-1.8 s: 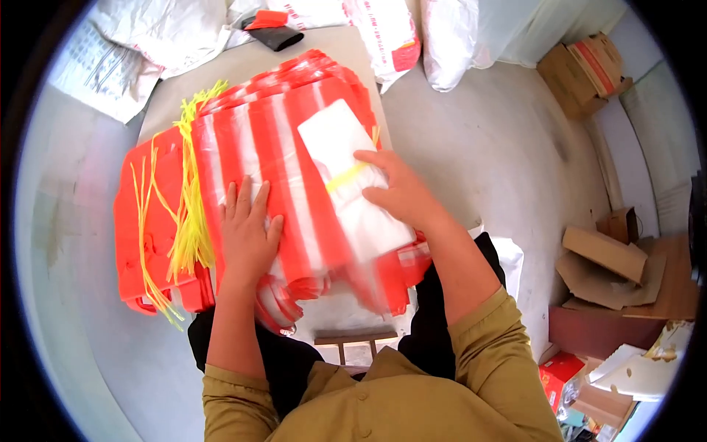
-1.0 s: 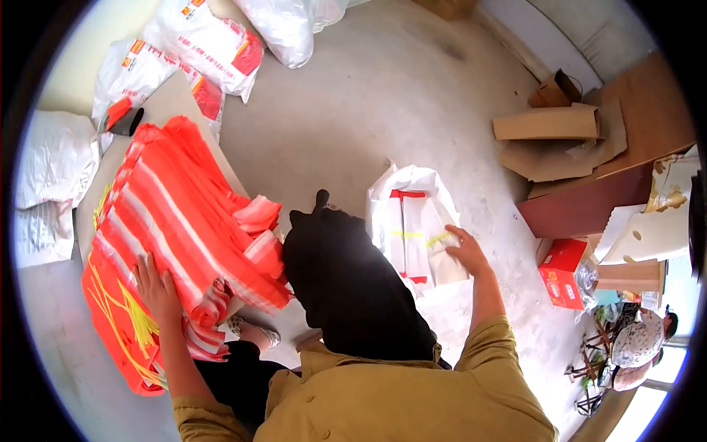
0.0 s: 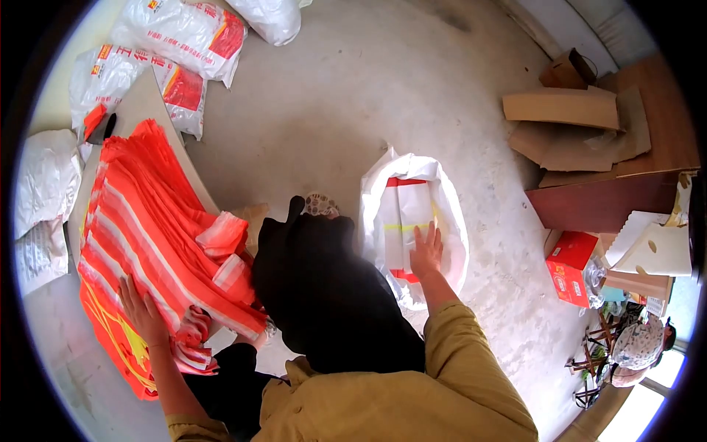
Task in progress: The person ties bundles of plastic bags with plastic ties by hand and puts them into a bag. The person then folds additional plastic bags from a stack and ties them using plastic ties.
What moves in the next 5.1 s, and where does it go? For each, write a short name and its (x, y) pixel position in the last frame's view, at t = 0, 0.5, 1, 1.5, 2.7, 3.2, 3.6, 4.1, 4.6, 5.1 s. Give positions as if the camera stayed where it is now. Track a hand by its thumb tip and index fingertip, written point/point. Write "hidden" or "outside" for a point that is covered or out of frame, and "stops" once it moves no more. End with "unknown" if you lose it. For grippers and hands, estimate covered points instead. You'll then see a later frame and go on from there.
left hand: (144, 291)/(127, 275) (144, 291)/(128, 275) (144, 291)/(128, 275) (149, 293)/(129, 277) (141, 305)/(123, 288) (132, 312)/(115, 299) (136, 319)/(127, 306) (152, 334)/(144, 332) (107, 340)/(113, 327) (123, 343)/(126, 329)
right hand: (415, 252)/(418, 227) (423, 254)/(417, 232) (415, 250)/(411, 232) (408, 252)/(409, 232) (155, 285)/(136, 264) (165, 314)/(150, 312) (178, 340)/(176, 338) (151, 328)/(147, 321) (147, 317)/(142, 312) (145, 315)/(140, 311)

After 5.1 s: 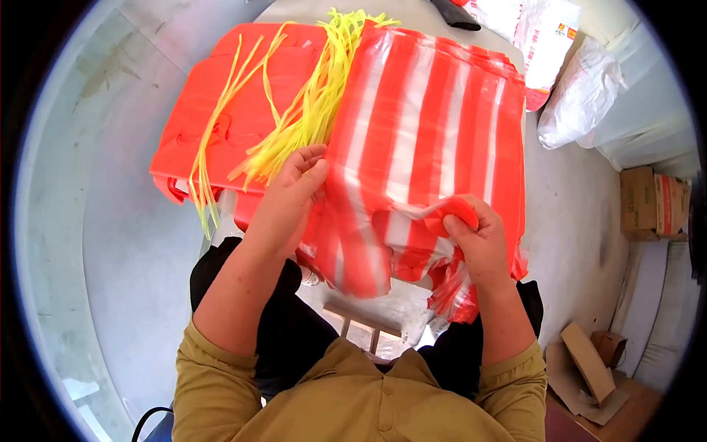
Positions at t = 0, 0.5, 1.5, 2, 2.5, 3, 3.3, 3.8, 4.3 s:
left hand: (322, 160)/(326, 148) (325, 255)/(320, 185) (387, 200)/(395, 178) (408, 212)/(433, 194) (408, 223)/(423, 206) (415, 232)/(419, 218) (413, 226)/(416, 216) (422, 210)/(409, 210) (420, 206)/(408, 208)
right hand: (443, 219)/(440, 207) (433, 247)/(431, 238) (426, 268)/(422, 264) (426, 266)/(424, 259) (433, 244)/(430, 233) (437, 227)/(436, 214) (518, 213)/(513, 202) (517, 260)/(519, 236) (516, 250)/(519, 227)

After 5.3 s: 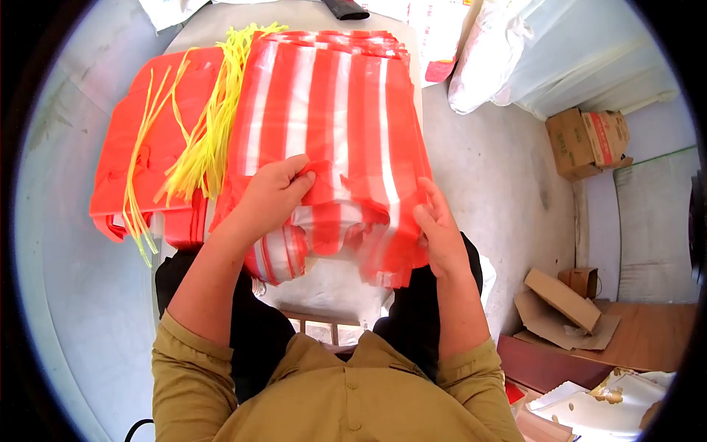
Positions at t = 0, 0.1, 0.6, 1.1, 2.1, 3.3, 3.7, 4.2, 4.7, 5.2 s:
bunch of red and white striped plastic bags: (326, 141) (327, 142) (326, 145) (325, 142) (317, 127) (325, 125) (325, 125) (325, 123) (321, 122) (320, 134)
left hand: (312, 177)/(305, 183) (313, 177)/(306, 183) (313, 181)/(304, 186) (309, 210)/(316, 197) (309, 229)/(310, 223) (320, 194)/(316, 186) (319, 189)/(317, 182) (307, 209)/(320, 178) (299, 203)/(314, 178) (261, 208)/(261, 196)
right hand: (413, 208)/(421, 185) (410, 226)/(419, 198) (411, 251)/(402, 229) (411, 273)/(416, 245) (347, 161)/(330, 185) (347, 182)/(343, 170) (345, 217)/(336, 200) (349, 207)/(335, 189) (357, 196)/(338, 177) (372, 203)/(363, 195)

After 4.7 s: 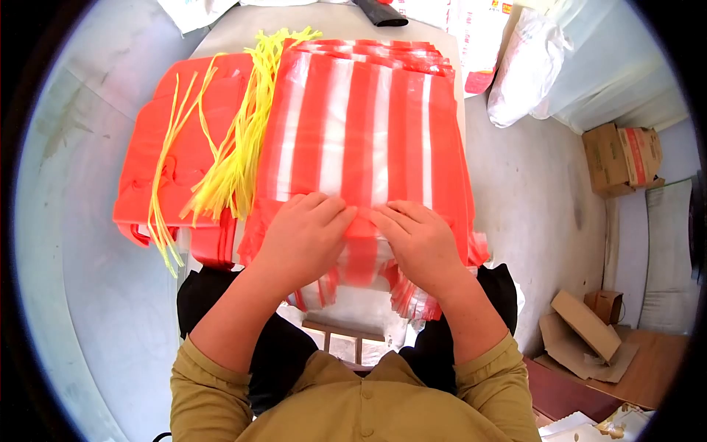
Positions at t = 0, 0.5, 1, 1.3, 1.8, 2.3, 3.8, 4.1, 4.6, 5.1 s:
bunch of red and white striped plastic bags: (359, 149) (358, 163) (356, 176) (357, 176) (358, 175) (358, 170) (359, 180) (356, 181) (355, 178) (360, 175)
left hand: (333, 236)/(350, 210) (292, 241)/(293, 228) (288, 221)/(278, 222) (286, 215)/(272, 222) (271, 241)/(272, 220) (270, 242)/(280, 206) (270, 166)/(264, 162) (252, 169)/(254, 161) (277, 224)/(281, 183) (270, 214)/(284, 174)
right hand: (395, 233)/(376, 213) (411, 241)/(401, 232) (397, 208)/(408, 209) (431, 217)/(430, 193) (443, 222)/(436, 213) (448, 233)/(438, 206) (448, 182)/(451, 180) (454, 187)/(458, 178) (405, 220)/(391, 189) (408, 214)/(389, 186)

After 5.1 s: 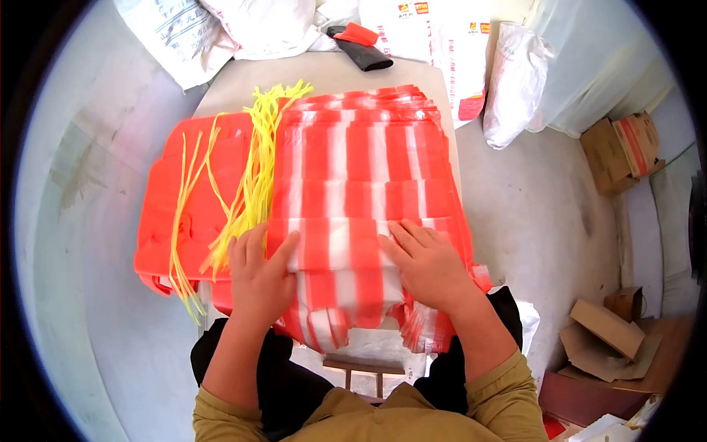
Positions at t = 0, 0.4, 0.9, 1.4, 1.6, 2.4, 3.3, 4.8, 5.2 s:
bunch of red and white striped plastic bags: (359, 230) (360, 226) (364, 252) (369, 242) (369, 240) (385, 227) (381, 234) (387, 251) (385, 251)
left hand: (282, 269)/(291, 235) (284, 263)/(299, 234) (278, 270)/(288, 257) (339, 271)/(348, 235) (344, 270)/(359, 232) (310, 256)/(317, 229) (373, 295)/(347, 231) (368, 322)/(389, 282) (370, 321)/(379, 265)
right hand: (406, 259)/(386, 237) (415, 257)/(402, 234) (445, 261)/(435, 245) (386, 267)/(374, 234) (387, 266)/(371, 232) (468, 214)/(467, 192) (385, 236)/(392, 195) (380, 258)/(370, 216) (389, 248)/(377, 215)

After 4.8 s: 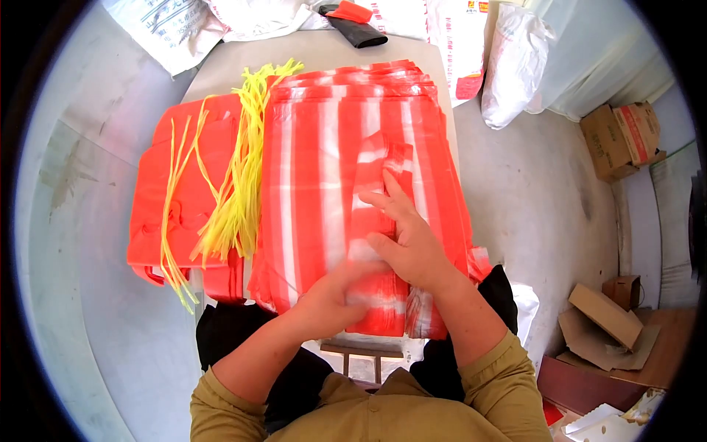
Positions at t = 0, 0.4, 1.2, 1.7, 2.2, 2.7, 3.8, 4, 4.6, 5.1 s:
bunch of red and white striped plastic bags: (381, 232) (379, 232) (373, 215) (386, 209) (381, 211) (382, 209) (372, 223) (366, 220) (372, 214) (397, 211)
yellow plastic tie: hidden hidden hidden hidden hidden (233, 146) (311, 171) (322, 178) (335, 185) (355, 178)
left hand: (363, 308)/(384, 265) (364, 307)/(373, 247) (358, 283)/(362, 223) (370, 292)/(380, 242) (334, 327)/(360, 311) (219, 202)/(218, 192) (342, 204)/(370, 200) (360, 227)/(361, 199) (368, 233)/(350, 185) (364, 214)/(368, 171)
right hand: (374, 239)/(362, 195) (383, 228)/(370, 194) (390, 215)/(404, 171) (388, 212)/(410, 168) (381, 220)/(400, 169) (385, 219)/(402, 170) (388, 223)/(406, 171) (392, 224)/(400, 177) (454, 220)/(453, 218) (475, 211)/(476, 195)

